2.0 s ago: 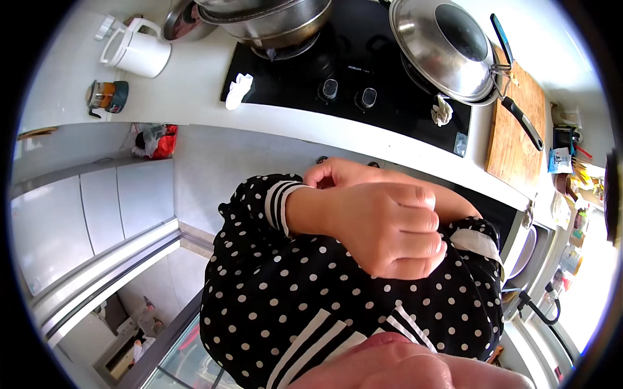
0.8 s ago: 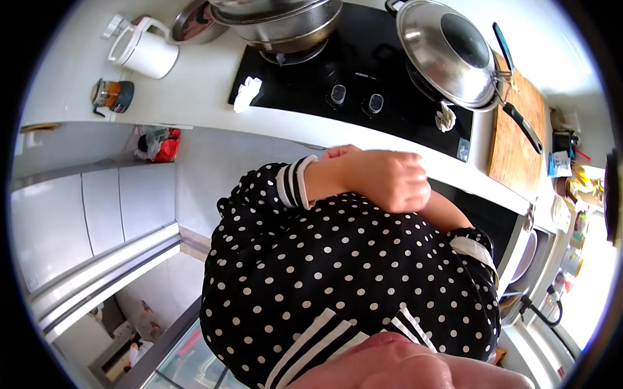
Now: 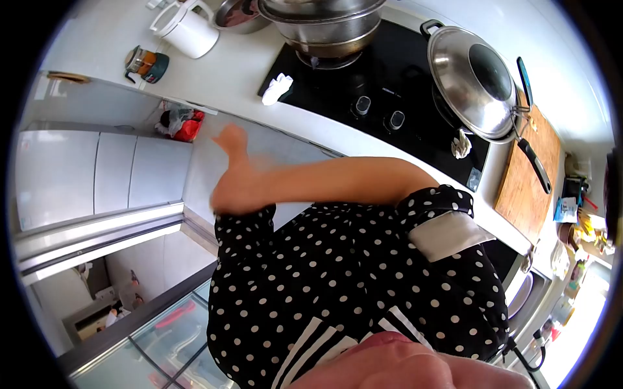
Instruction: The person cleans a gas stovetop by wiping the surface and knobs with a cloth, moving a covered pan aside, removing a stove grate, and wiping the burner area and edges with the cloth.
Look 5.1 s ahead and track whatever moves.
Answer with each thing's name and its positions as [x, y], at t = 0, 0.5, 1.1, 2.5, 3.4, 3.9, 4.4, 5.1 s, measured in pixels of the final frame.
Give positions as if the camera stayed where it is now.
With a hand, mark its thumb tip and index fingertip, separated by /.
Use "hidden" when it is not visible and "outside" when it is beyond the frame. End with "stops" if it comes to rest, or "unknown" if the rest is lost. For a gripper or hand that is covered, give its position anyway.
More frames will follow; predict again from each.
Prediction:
soiled crumpled beige cloth: [460, 145] [460, 145] [460, 145] hidden [474, 154] [469, 146] [427, 119] [411, 72]
left hand: [235, 128]/[233, 131] [193, 185]/[192, 181] [317, 178]/[315, 180] [363, 174]/[364, 167] [374, 170]/[377, 163] [350, 166]/[351, 159] [325, 162]/[323, 157] [344, 144]/[347, 140]
right hand: [218, 208]/[222, 208] [248, 245]/[224, 245] [244, 242]/[244, 242] [479, 146]/[486, 139] [463, 162]/[469, 150] [458, 154]/[468, 144] [432, 132]/[432, 121] [411, 82]/[413, 74]

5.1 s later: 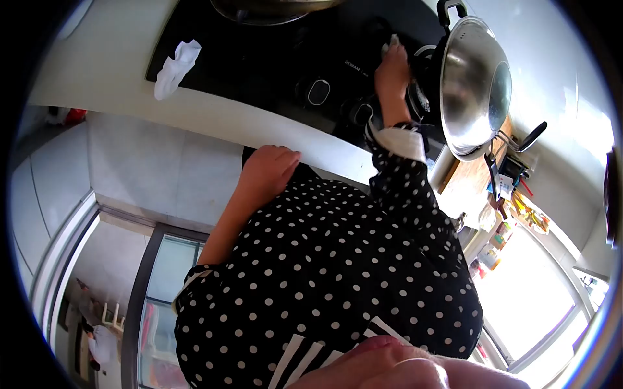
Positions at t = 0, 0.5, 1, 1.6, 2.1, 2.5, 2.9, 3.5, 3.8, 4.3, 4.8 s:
soiled crumpled beige cloth: [390, 44] [388, 40] [391, 51] [391, 51] [391, 51] [391, 51] [391, 51] [391, 51] [391, 51] [392, 38] [425, 35]
left hand: [293, 164]/[296, 156] [387, 142]/[394, 123] [406, 257]/[417, 253] [422, 307]/[433, 306] [430, 357]/[435, 349] [434, 317]/[437, 298] [417, 326]/[423, 325] [401, 330]/[389, 314] [380, 312]/[379, 292] [305, 204]/[312, 195] [279, 171]/[288, 164]
right hand: [386, 57]/[391, 46] [378, 51]/[390, 40] [421, 147]/[423, 140] [467, 242]/[468, 234] [499, 209]/[499, 205] [485, 210]/[484, 209] [463, 217]/[459, 219] [479, 248]/[479, 242] [416, 183]/[417, 171] [384, 51]/[392, 38] [402, 21]/[418, 32]

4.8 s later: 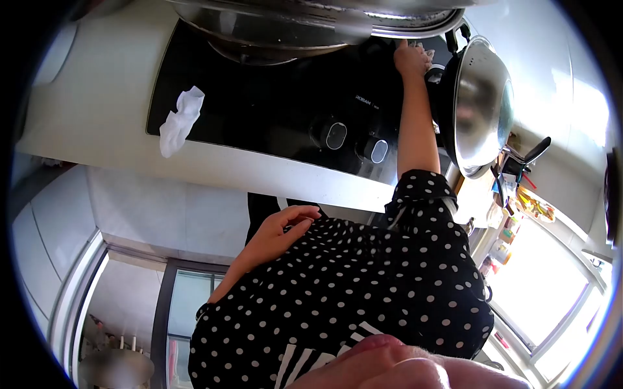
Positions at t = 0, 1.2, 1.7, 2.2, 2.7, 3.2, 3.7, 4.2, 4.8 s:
soiled crumpled beige cloth: [424, 53] hidden hidden [398, 27] [391, 27] [393, 98] [351, 53] [394, 69] [339, 91]
left hand: [308, 224]/[315, 213] [296, 213]/[301, 203] [296, 213]/[303, 203] [300, 218]/[305, 206] [304, 221]/[308, 209] [306, 222]/[311, 207] [312, 223]/[314, 207] [304, 222]/[308, 205] [314, 222]/[316, 207]
right hand: [403, 41]/[417, 50] [399, 20]/[407, 16] [365, 11]/outside [385, 44]/[390, 29] [370, 44]/[374, 27] [384, 119]/[385, 98] [341, 78]/[342, 58] [388, 85]/[391, 69] [346, 92]/[345, 90]

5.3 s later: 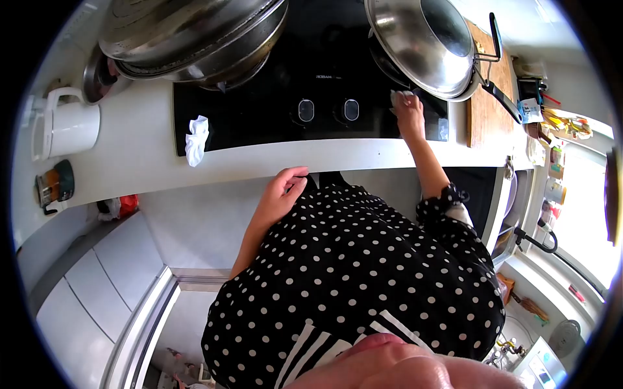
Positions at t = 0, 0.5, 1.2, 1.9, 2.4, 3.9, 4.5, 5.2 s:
soiled crumpled beige cloth: [400, 99] [381, 105] [380, 127] [410, 130] [419, 115] [346, 118] [348, 115] [345, 110]
left hand: [305, 182]/[307, 170] [308, 184]/[310, 174] [332, 178]/[331, 168] [364, 180]/[362, 170] [363, 188]/[361, 178] [329, 189]/[326, 179] [326, 180]/[322, 167] [350, 119]/[346, 102]
right hand: [398, 105]/[394, 92] [390, 116]/[376, 105] [386, 135]/[379, 122] [420, 132]/[415, 127] [422, 120]/[425, 110] [355, 122]/[346, 114] [360, 117]/[350, 112] [349, 109]/[344, 102]

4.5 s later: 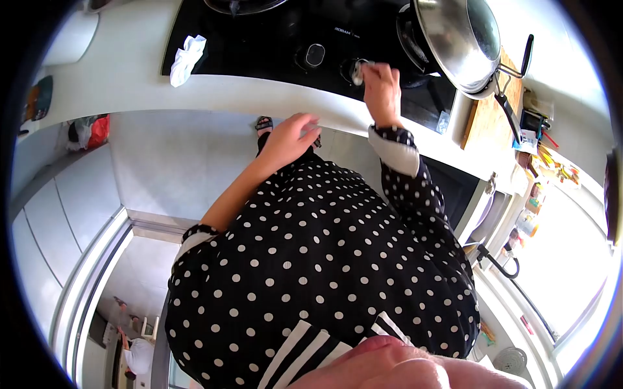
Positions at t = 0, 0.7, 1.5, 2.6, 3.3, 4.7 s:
soiled crumpled beige cloth: [359, 72] [358, 65] [356, 63] [332, 110] [340, 92] [380, 100]
left hand: [317, 130]/[316, 116] [359, 78]/[360, 60] [362, 80]/[361, 58] [272, 117]/[272, 102] [280, 115]/[283, 106] [315, 128]/[319, 121]
right hand: [371, 78]/[362, 69] [362, 66]/[360, 58] [367, 65]/[365, 57] [337, 117]/[332, 108] [347, 105]/[342, 90] [382, 102]/[383, 95]

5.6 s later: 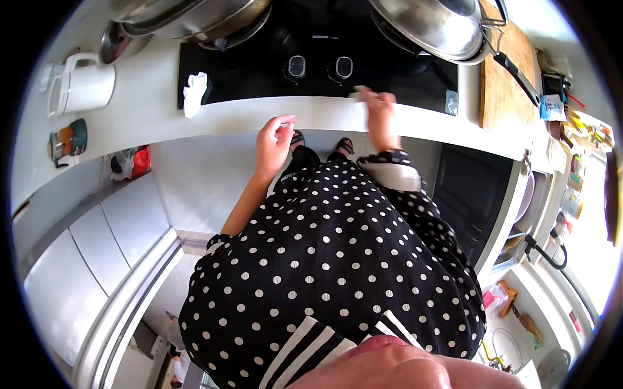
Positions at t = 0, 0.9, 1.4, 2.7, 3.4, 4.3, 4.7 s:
soiled crumpled beige cloth: [360, 94] [292, 68] [289, 67] [282, 62] [313, 42] outside outside
left hand: [292, 126]/[293, 117] [298, 73]/[295, 53] [299, 73]/[285, 46] [295, 72]/[280, 42] [313, 45]/[310, 30] outside outside
right hand: [370, 105]/[363, 91] [295, 71]/[291, 66] [296, 70]/[292, 66] [288, 60]/[286, 61] [334, 54]/[329, 38] [384, 91]/[382, 81] [400, 91]/[395, 83]

